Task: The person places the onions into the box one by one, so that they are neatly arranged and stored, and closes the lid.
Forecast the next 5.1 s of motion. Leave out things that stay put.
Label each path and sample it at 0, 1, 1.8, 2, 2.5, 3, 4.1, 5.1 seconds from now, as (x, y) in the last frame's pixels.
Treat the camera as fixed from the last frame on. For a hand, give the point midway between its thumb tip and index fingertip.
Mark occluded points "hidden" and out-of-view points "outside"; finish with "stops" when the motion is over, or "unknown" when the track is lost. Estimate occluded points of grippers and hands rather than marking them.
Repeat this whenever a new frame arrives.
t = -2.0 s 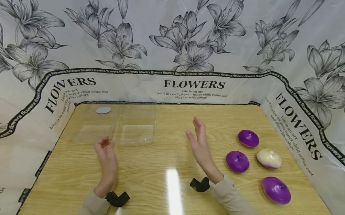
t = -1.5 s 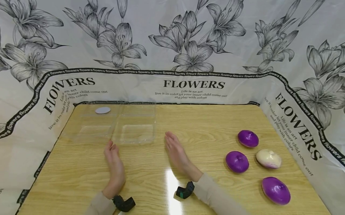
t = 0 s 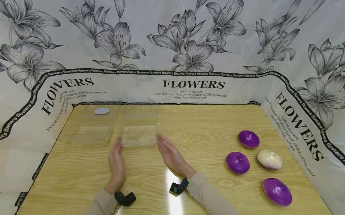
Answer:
clear plastic clamshell box: (140, 127) (161, 127) (167, 130) stops
purple onion: (238, 163) (238, 163) (238, 163) (238, 163) (238, 163) (238, 163) (238, 163) (233, 153)
left hand: (125, 141) (145, 141) (153, 141) stops
right hand: (168, 138) (192, 140) (195, 141) (194, 142) (202, 135) (237, 130) (248, 155) (238, 150)

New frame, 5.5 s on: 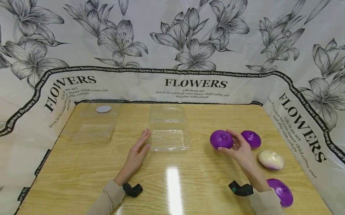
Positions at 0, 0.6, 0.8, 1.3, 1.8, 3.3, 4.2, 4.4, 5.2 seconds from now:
purple onion: (222, 140) (195, 126) (188, 124) (169, 128) (161, 133) (161, 136) stops
right hand: (227, 138) (202, 125) (194, 123) (175, 126) (166, 131) (199, 122) (290, 155) (298, 170) (277, 185)

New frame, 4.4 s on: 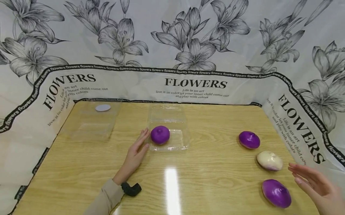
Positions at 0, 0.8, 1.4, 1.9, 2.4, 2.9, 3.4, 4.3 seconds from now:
purple onion: (277, 193) (275, 191) (273, 176) (257, 152) (232, 132) (208, 121) (190, 127) (177, 139)
right hand: (297, 171) (276, 186) (274, 170) (259, 150) (234, 131) (210, 119) (193, 126) (179, 136)

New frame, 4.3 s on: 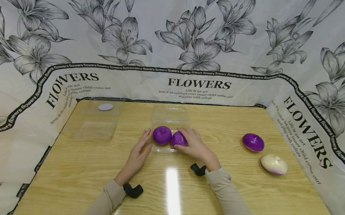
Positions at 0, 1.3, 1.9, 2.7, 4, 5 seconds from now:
right hand: (182, 137) (189, 131) (202, 121) (193, 123) (193, 123) (194, 126)

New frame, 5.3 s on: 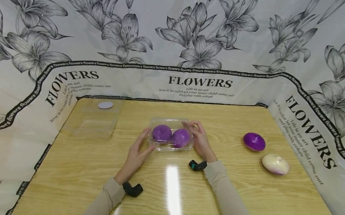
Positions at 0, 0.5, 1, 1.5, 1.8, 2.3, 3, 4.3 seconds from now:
left hand: (157, 137) (155, 139) (154, 137) (157, 147) (158, 147) (158, 147) (156, 146) (154, 135)
right hand: (195, 126) (197, 127) (197, 138) (192, 151) (191, 150) (192, 150) (198, 145) (201, 130)

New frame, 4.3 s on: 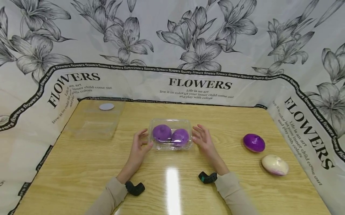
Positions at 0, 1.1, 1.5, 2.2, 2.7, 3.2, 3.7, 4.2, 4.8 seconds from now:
clear plastic clamshell box: (171, 135) (171, 122) (171, 113) (172, 107) stops
purple onion: (162, 134) (163, 121) (163, 113) (164, 107) stops
purple onion: (181, 138) (180, 125) (180, 115) (180, 109) stops
left hand: (155, 136) (161, 123) (162, 114) (162, 108) (160, 108) (159, 107) (142, 102) (70, 107) (69, 124)
right hand: (201, 131) (191, 123) (190, 114) (190, 110) (190, 109) (192, 109) (188, 100) (132, 122) (122, 126)

